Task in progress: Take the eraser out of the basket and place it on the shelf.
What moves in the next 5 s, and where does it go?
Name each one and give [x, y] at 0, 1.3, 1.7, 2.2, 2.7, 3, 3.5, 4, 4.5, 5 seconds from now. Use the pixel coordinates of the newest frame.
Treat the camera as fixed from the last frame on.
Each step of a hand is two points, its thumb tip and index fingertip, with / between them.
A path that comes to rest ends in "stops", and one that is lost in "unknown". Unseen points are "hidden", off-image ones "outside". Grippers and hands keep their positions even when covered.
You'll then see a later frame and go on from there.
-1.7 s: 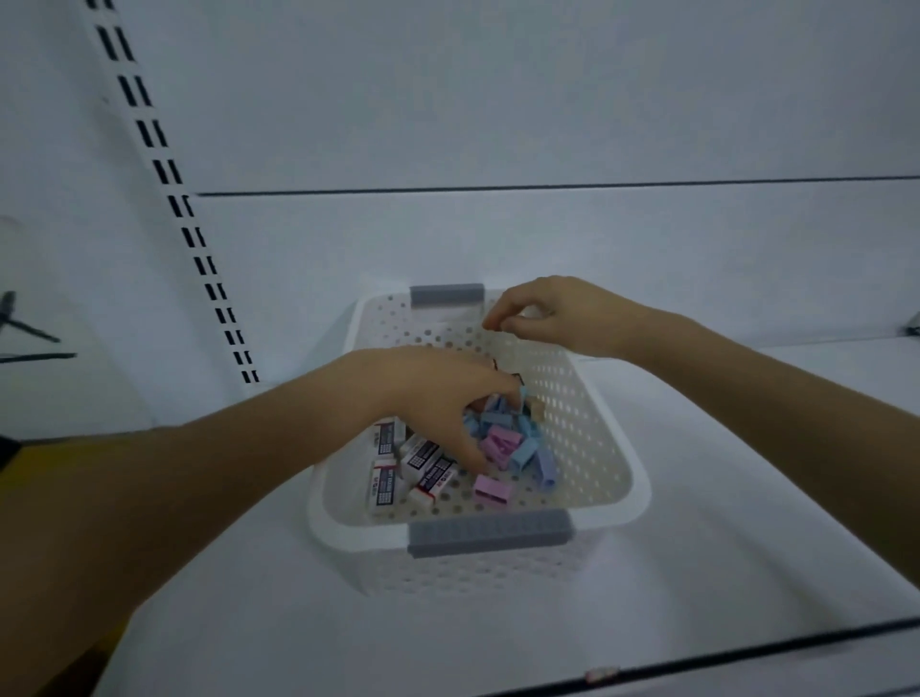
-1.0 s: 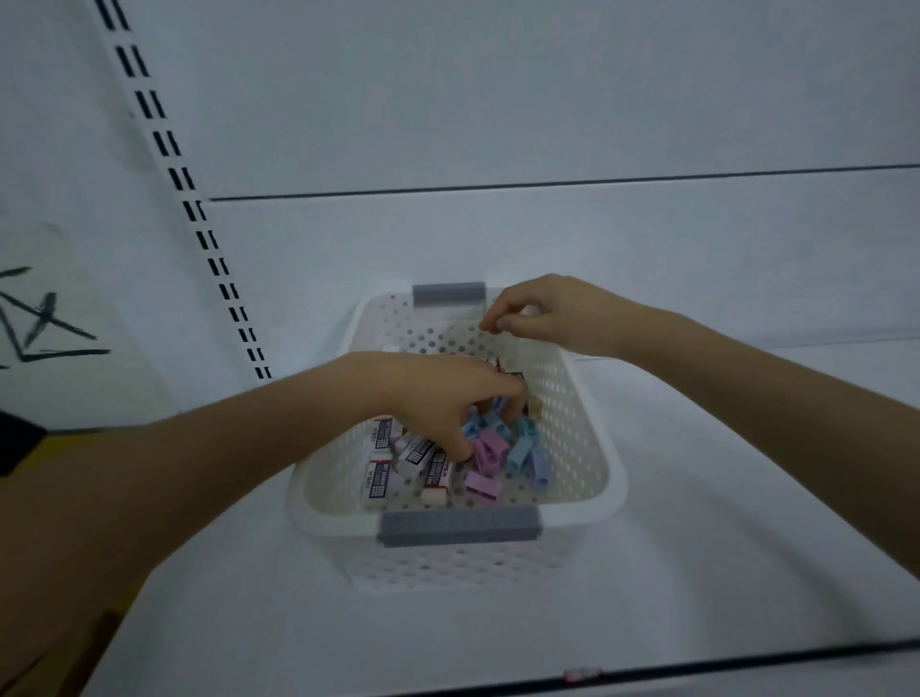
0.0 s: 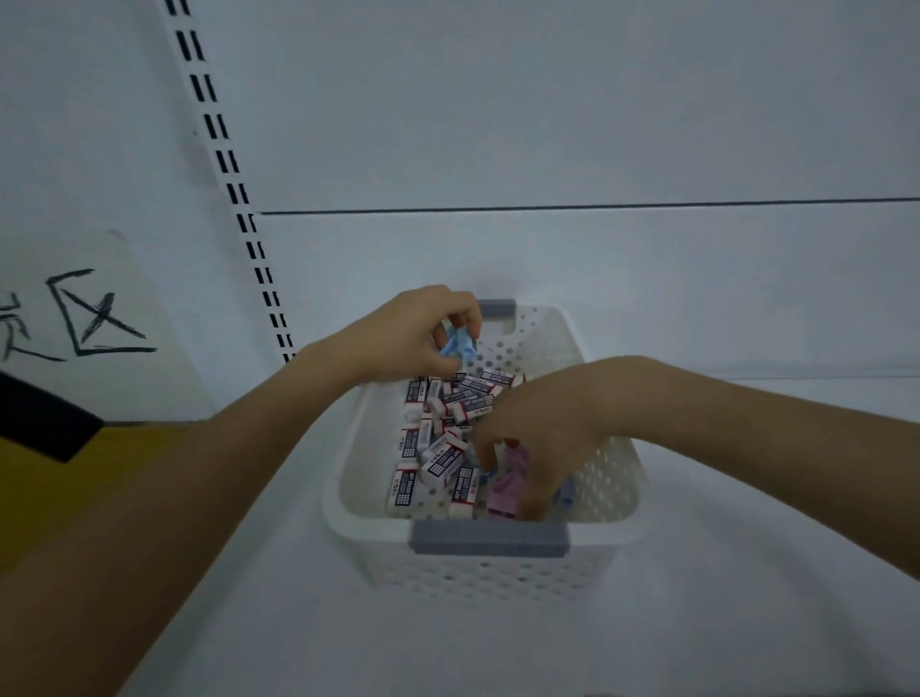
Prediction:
bunch of light blue erasers: [459, 342] [714, 225] outside outside outside outside hidden hidden hidden hidden
bunch of pink erasers: [507, 483] [873, 368] outside outside outside outside outside hidden hidden hidden
left hand: [463, 365]/[477, 340] [703, 256]/[737, 225] outside outside outside outside outside outside outside outside
right hand: [502, 506]/[479, 470] [846, 384]/[842, 357] outside outside outside outside outside outside outside outside

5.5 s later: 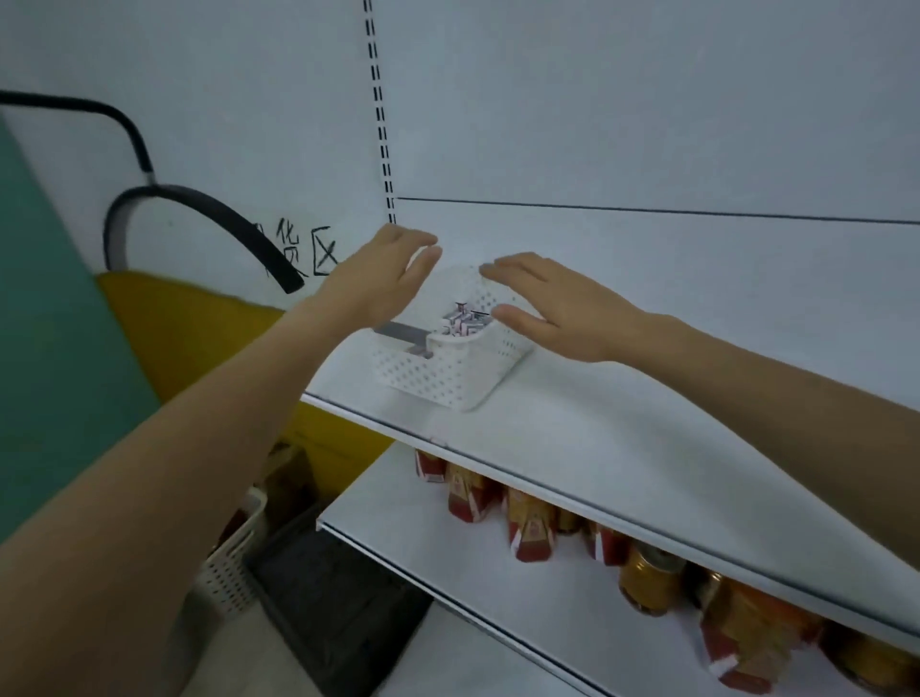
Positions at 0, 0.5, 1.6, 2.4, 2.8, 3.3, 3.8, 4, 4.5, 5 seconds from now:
bunch of blue and purple erasers: hidden hidden [502, 347] [486, 288] stops
bunch of pale blue erasers: hidden [481, 361] [481, 361] [481, 361] [483, 361] [445, 332] [445, 332] [443, 333] [439, 332] [436, 329]
left hand: [434, 247]/[434, 235] [427, 258]/[435, 253] [490, 357]/[524, 353] [485, 302]/[498, 293] [485, 302]/[492, 290] stops
right hand: [492, 307]/[480, 264] [443, 254]/[442, 230] [531, 272]/[537, 258] [469, 295]/[480, 276] [472, 373]/[485, 358] [479, 375]/[496, 339] [463, 352]/[472, 328] [452, 367]/[464, 336] [443, 368]/[455, 345] [442, 362]/[453, 344]

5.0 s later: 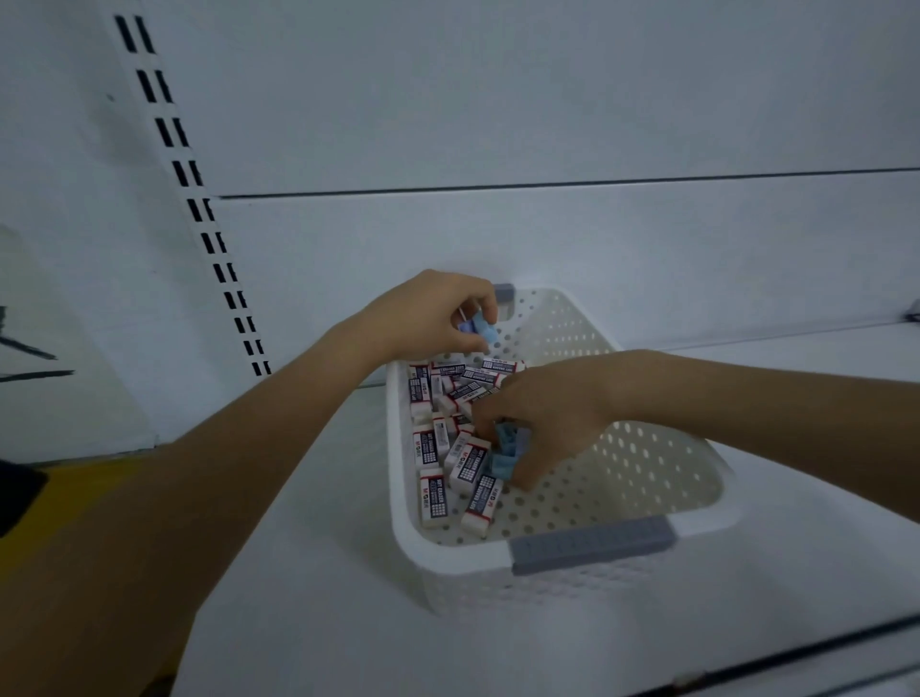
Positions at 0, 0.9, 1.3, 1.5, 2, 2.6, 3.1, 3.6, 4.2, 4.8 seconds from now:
bunch of blue and purple erasers: [477, 328] [612, 223] outside outside outside outside hidden hidden hidden hidden
bunch of pale blue erasers: [507, 450] [819, 322] outside outside outside outside hidden hidden hidden hidden
left hand: [492, 347]/[495, 326] [624, 246]/[625, 219] outside outside outside outside outside outside outside [814, 432]/[736, 357]
right hand: [501, 488]/[489, 446] [759, 351]/[718, 302] outside outside outside outside outside outside outside outside/[852, 376]

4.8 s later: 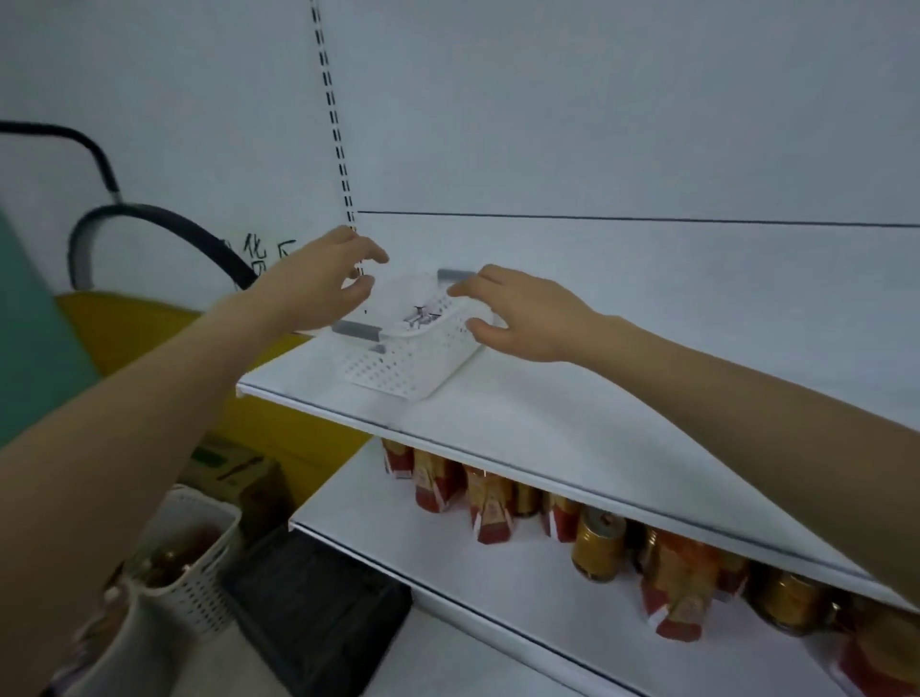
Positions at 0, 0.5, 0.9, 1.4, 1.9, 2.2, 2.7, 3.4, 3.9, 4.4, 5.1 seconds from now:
bunch of white sleeved erasers: hidden hidden [406, 308] [406, 308] [408, 309] [407, 310] [404, 299] [405, 312] [393, 255] [387, 238] [600, 263]
bunch of white sleeved erasers: hidden hidden [429, 319] [429, 319] [429, 319] [429, 319] [429, 319] [429, 319] [428, 316] [424, 290] [701, 363]
left hand: [375, 272]/[387, 256] [388, 287]/[404, 275] [409, 329]/[438, 310] [409, 316]/[439, 310] [403, 328]/[432, 319] [402, 331]/[430, 321] [411, 308]/[417, 300] [408, 322]/[432, 319] [408, 270]/[423, 266] [413, 257]/[423, 249] [623, 286]/[636, 279]
right hand: [467, 315]/[449, 282] [432, 281]/[431, 268] [442, 291]/[437, 290] [443, 296]/[436, 295] [440, 293]/[434, 294] [438, 294]/[429, 291] [440, 294]/[430, 291] [441, 297]/[435, 296] [427, 329]/[416, 313] [424, 306]/[416, 290] [676, 381]/[688, 352]

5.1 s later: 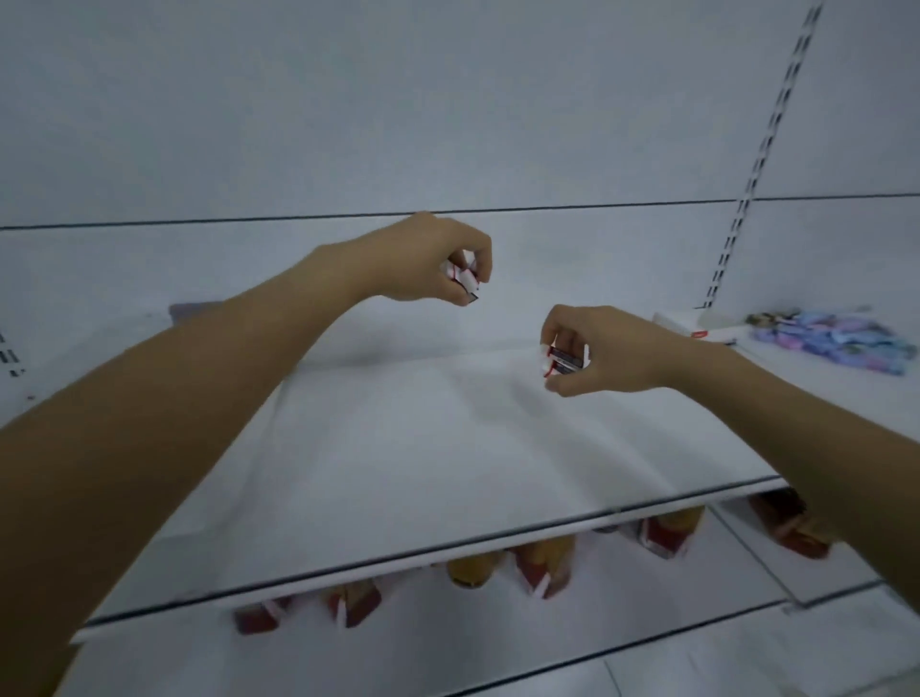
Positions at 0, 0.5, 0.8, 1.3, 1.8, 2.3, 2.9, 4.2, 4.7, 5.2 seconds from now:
bunch of white sleeved erasers: [463, 279] [628, 337] [626, 346] [628, 351] [641, 348] [657, 356] hidden hidden hidden hidden
bunch of white sleeved erasers: [565, 361] [702, 370] [658, 354] [646, 360] [656, 359] [690, 359] hidden hidden hidden hidden
left hand: [469, 296]/[482, 287] [623, 360]/[621, 345] [628, 369]/[621, 342] [609, 351]/[605, 343] [624, 361]/[599, 333] [526, 297]/[504, 277] outside [148, 431]/[208, 397] [154, 439]/[217, 397] [183, 430]/[220, 393]
right hand: [545, 384]/[544, 351] [682, 386]/[681, 364] [642, 368]/[633, 346] [628, 365]/[614, 337] [628, 365]/[613, 338] [586, 384]/[554, 362] [165, 439]/[132, 377] [196, 364]/[190, 359] stops

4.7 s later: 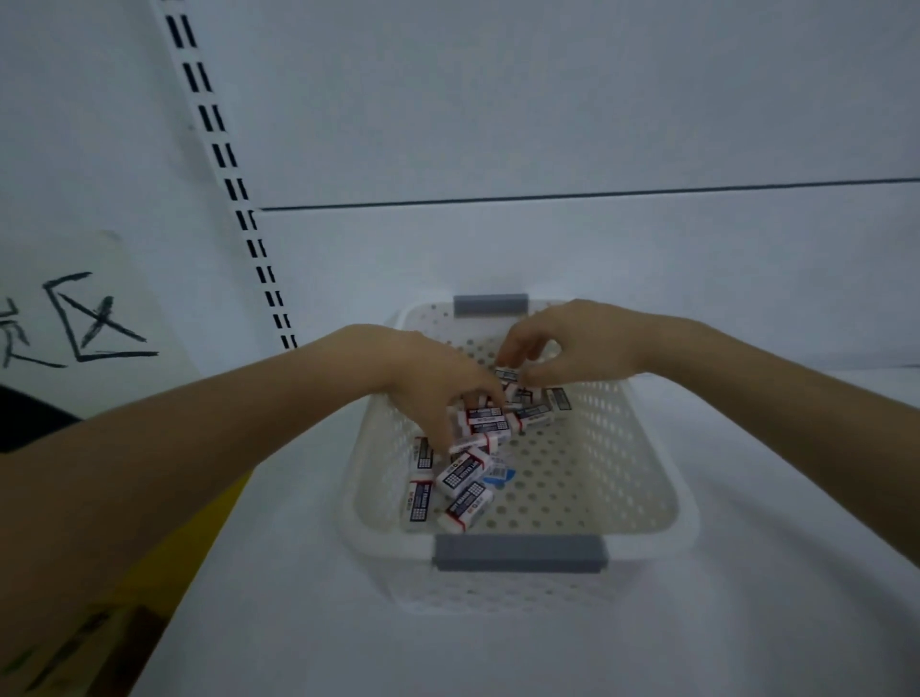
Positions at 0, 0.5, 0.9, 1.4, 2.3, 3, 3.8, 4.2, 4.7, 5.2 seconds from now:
bunch of white sleeved erasers: [484, 421] [484, 417] [480, 410] [444, 318] [484, 247] outside outside outside outside outside
bunch of white sleeved erasers: [515, 389] [515, 389] [515, 389] [493, 388] [599, 281] outside outside outside outside outside
left hand: [458, 456]/[497, 406] [480, 446]/[500, 402] [473, 444]/[485, 401] [443, 350]/[454, 308] [492, 283]/[489, 235] outside outside outside outside [768, 318]/[706, 236]
right hand: [510, 378]/[490, 364] [511, 373]/[492, 362] [515, 368]/[495, 357] [496, 421]/[462, 377] [602, 323]/[576, 278] outside outside outside outside outside/[855, 395]

